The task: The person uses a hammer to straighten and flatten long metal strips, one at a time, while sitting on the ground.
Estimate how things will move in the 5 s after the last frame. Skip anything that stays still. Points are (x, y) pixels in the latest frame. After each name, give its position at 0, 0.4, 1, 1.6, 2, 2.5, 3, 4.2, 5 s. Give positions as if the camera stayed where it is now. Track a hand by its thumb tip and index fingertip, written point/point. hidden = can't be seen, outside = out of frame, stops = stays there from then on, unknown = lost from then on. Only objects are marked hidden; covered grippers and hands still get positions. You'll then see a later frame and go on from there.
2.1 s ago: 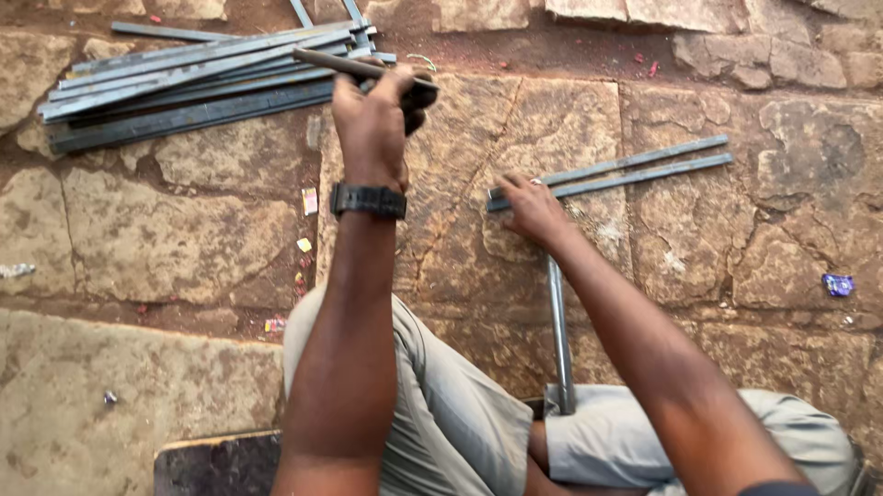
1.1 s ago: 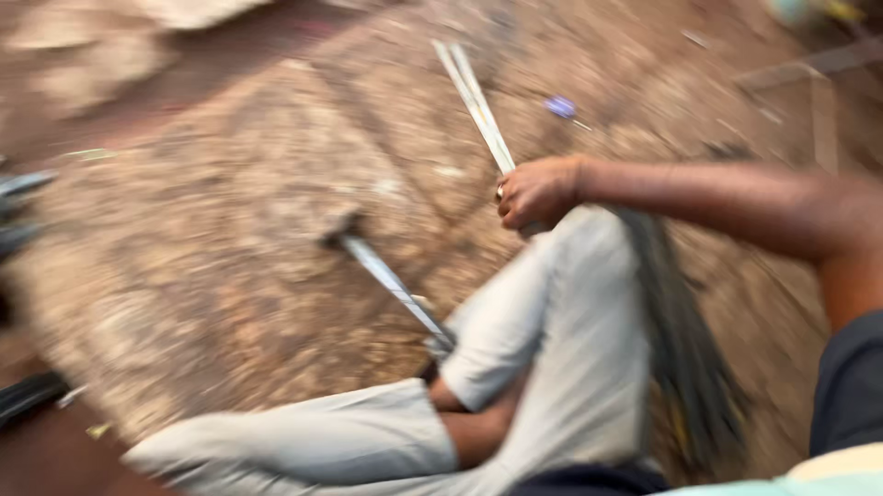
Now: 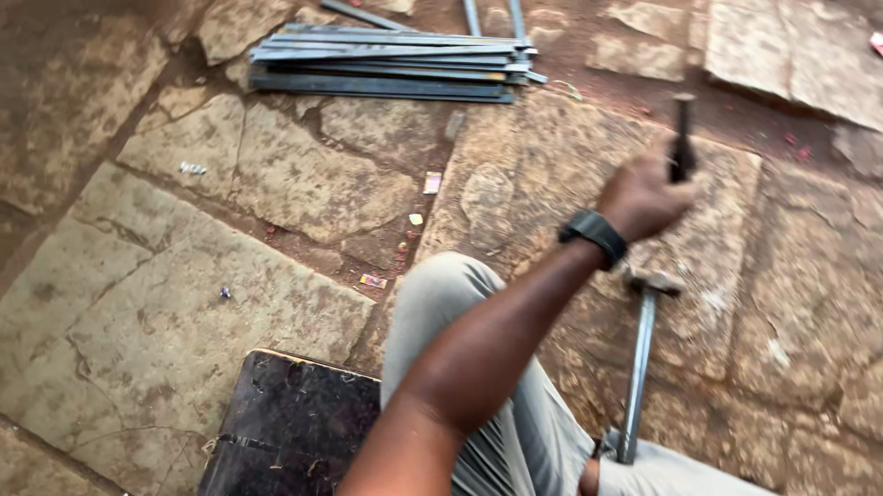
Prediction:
dark metal chisel: (682, 143) (667, 101) hidden hidden hidden (698, 103) (749, 140) (740, 144) (646, 127)
pair of long metal strips: (384, 91) (384, 91) (384, 91) (370, 98) (379, 106) (478, 170) (503, 166) (495, 161) (589, 212)
left hand: (691, 185)/(684, 159) (665, 140)/(657, 98) (660, 111)/(647, 83) (668, 112)/(652, 91) (674, 113)/(657, 94) (713, 137)/(700, 134) (754, 186)/(745, 173) (756, 183)/(735, 186) (667, 147)/(654, 141)
right hand: (731, 337)/(742, 310) (534, 146)/(529, 115) (482, 98)/(488, 74) (481, 142)/(489, 124) (496, 149)/(505, 146) (617, 209)/(616, 200) (633, 206)/(638, 190) (539, 183)/(537, 168) (621, 238)/(616, 214)

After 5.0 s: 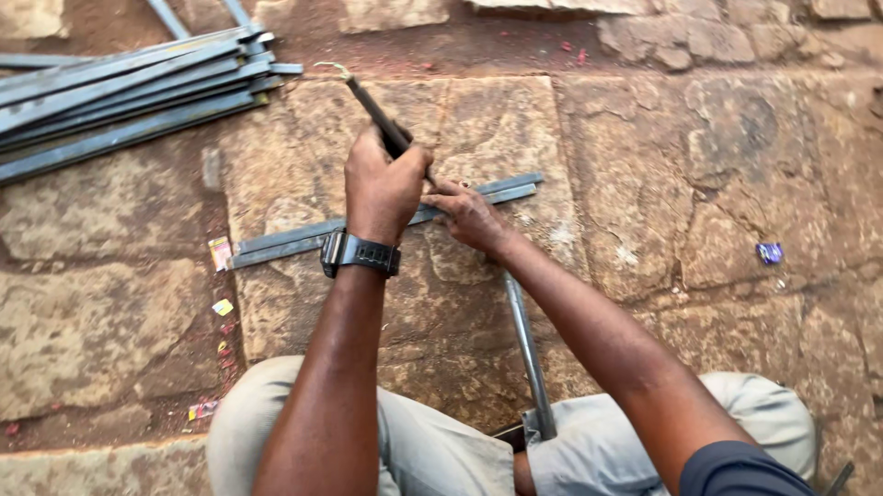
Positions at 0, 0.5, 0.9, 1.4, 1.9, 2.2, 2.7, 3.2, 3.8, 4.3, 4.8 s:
dark metal chisel: (389, 131) (444, 180) (430, 186) (427, 182) (425, 190) (422, 187) (478, 153) (488, 152) (490, 156) (503, 170) (513, 172)
steel-handled hammer: (521, 328) (506, 305) (558, 291) (577, 281) (572, 273) (575, 276) (572, 278) (574, 278) (573, 279) (574, 278) (780, 268)
pair of long metal strips: (389, 219) (385, 208) (366, 215) (368, 209) (367, 216) (370, 214) stops
left hand: (421, 147)/(405, 142) (422, 200)/(430, 192) (420, 198)/(422, 192) (424, 204)/(420, 192) (427, 211)/(418, 194) (431, 213)/(416, 193) (481, 177)/(484, 163) (498, 165)/(498, 154) (499, 169)/(497, 158) (503, 173)/(502, 159) (507, 178)/(507, 168)
right hand: (436, 220)/(420, 200) (507, 334)/(515, 312) (558, 306)/(550, 307) (582, 265)/(567, 271) (578, 268)/(570, 271) (576, 267)/(570, 271) (573, 271)/(571, 272) (573, 276)/(573, 275) (573, 277)/(573, 277) (579, 272)/(571, 271) (685, 262)/(717, 226)

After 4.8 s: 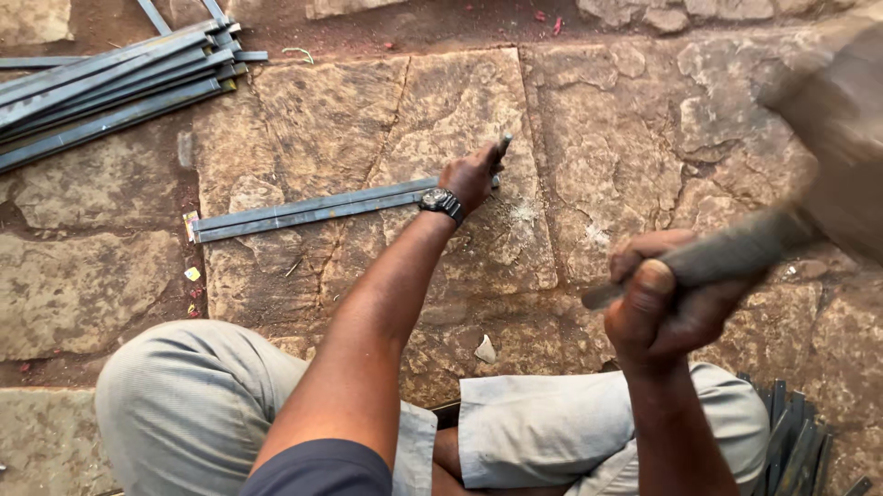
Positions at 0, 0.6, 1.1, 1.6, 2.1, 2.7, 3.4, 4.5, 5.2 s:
dark metal chisel: (498, 156) (461, 140) (471, 146) (473, 150) (490, 160) (495, 158) (320, 173) (448, 148) (478, 146)
steel-handled hammer: (731, 251) (581, 267) (571, 264) (572, 267) (569, 260) (554, 203) (580, 271) (574, 263) (574, 262)
pair of long metal strips: (345, 204) (345, 204) (345, 204) (345, 204) (345, 204) (345, 204) (354, 200) (477, 164) (506, 161)
left hand: (492, 162)/(491, 151) (476, 151)/(471, 139) (478, 157)/(477, 140) (480, 161)/(480, 144) (486, 163)/(486, 155) (489, 166)/(491, 158) (321, 209)/(334, 155) (444, 173)/(435, 160) (472, 165)/(467, 154)
right hand: (599, 247)/(636, 204) (569, 265)/(588, 240) (555, 265)/(575, 244) (554, 268)/(576, 246) (553, 261)/(581, 237) (554, 230)/(579, 181) (556, 275)/(575, 255) (550, 261)/(570, 245) (552, 260)/(573, 246)

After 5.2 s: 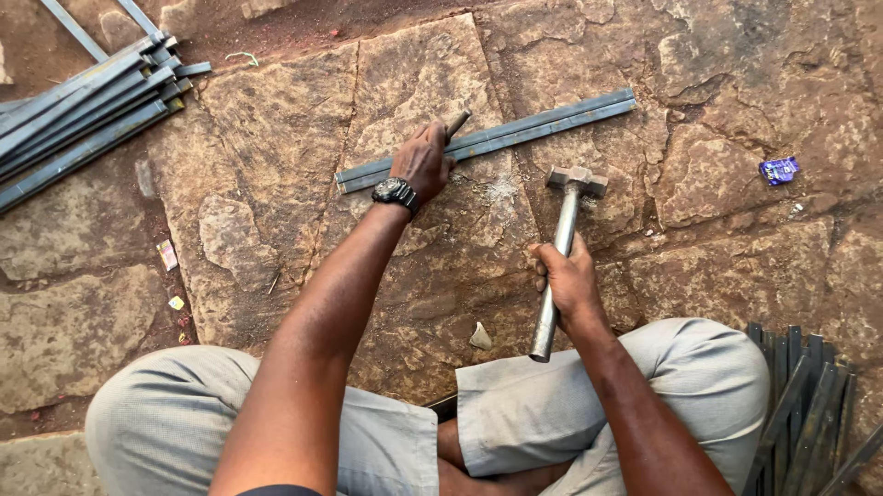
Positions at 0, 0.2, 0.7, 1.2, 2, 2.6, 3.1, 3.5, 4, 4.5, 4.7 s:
dark metal chisel: (450, 131) (452, 130) (447, 137) (463, 100) (464, 109) (498, 125) (480, 113) (467, 109) (476, 110) (492, 123) (502, 130)
steel-handled hammer: (561, 248) (558, 250) (560, 248) (562, 248) (561, 250) (653, 195) (575, 215) (566, 250) (572, 249) (569, 244) (588, 207)
left hand: (447, 152)/(438, 142) (448, 154)/(440, 143) (446, 154)/(438, 143) (477, 120)/(471, 102) (478, 125)/(470, 113) (492, 130)/(491, 120) (481, 123)/(480, 112) (484, 128)/(477, 109) (485, 130)/(484, 112) (494, 133)/(491, 118) (498, 134)/(498, 124)
right hand: (536, 250)/(561, 229) (533, 251)/(554, 231) (535, 251)/(554, 234) (538, 252)/(560, 231) (539, 255)/(560, 234) (595, 245)/(638, 196) (561, 234)/(590, 187) (551, 262)/(579, 220) (556, 261)/(582, 222) (555, 259)/(583, 222) (570, 250)/(608, 200)

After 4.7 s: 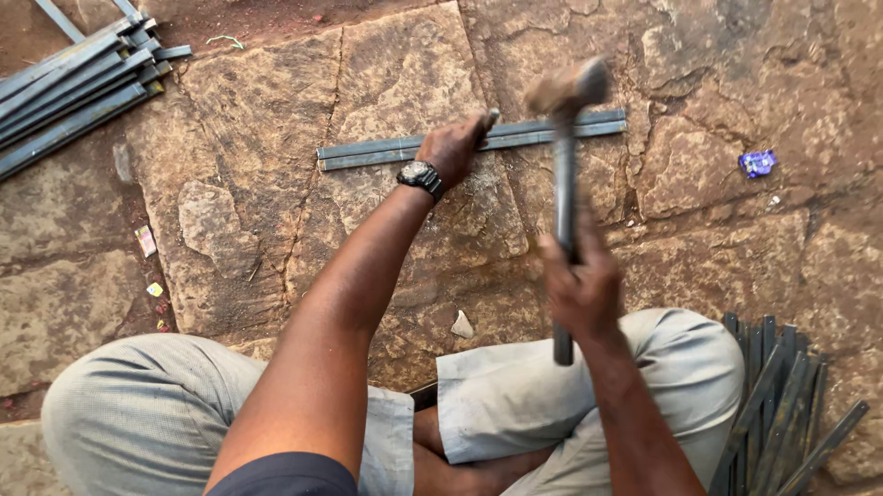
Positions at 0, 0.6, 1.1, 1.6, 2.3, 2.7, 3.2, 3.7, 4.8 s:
dark metal chisel: (484, 128) (476, 123) (340, 126) (329, 182) (317, 144) (346, 133) (342, 136) (343, 132) (377, 155)
steel-handled hammer: (564, 200) (543, 218) (537, 259) (536, 261) (540, 254) (538, 247) (537, 246) (538, 244) (456, 226)
pair of long metal strips: (473, 141) (473, 141) (480, 139) (447, 157) (438, 154) stops
left hand: (481, 132)/(481, 122) (468, 132)/(475, 115) (342, 156)/(334, 132) (327, 207)/(315, 186) (344, 165)/(332, 156) (354, 139)/(348, 130) (352, 143)/(349, 132) (356, 146)/(352, 132) (369, 160)/(377, 145)
right hand: (547, 242)/(583, 193) (532, 237)/(557, 197) (512, 271)/(534, 237) (514, 279)/(536, 241) (519, 271)/(536, 240) (519, 271)/(546, 230) (516, 270)/(549, 229) (515, 269)/(544, 229) (453, 295)/(482, 240)

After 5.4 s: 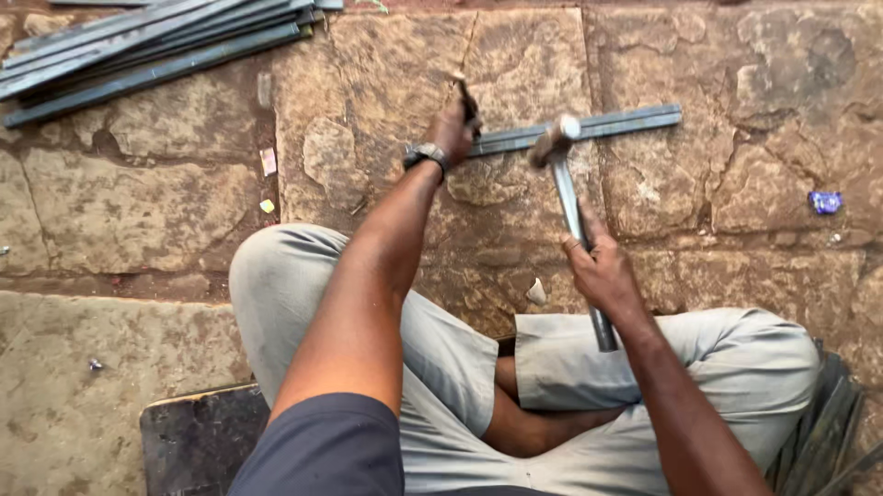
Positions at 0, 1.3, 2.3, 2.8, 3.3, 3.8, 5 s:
dark metal chisel: (469, 106) (474, 114) (494, 136) (451, 84) (443, 117) (484, 110) (462, 94)
steel-handled hammer: (573, 218) (579, 255) (594, 165) (582, 263) (569, 256) (565, 250) (563, 250)
pair of long metal strips: (545, 135) (545, 135) (545, 135) (545, 135) (566, 133) (608, 126) (620, 123)
left hand: (473, 130)/(476, 116) (482, 135)/(479, 117) (485, 144)/(496, 129) (450, 117)/(437, 98) (441, 152)/(435, 125) (481, 147)/(478, 120) (471, 106)/(465, 98)
right hand: (568, 240)/(588, 199) (570, 260)/(589, 232) (580, 217)/(620, 164) (568, 274)/(588, 236) (553, 271)/(574, 235) stops

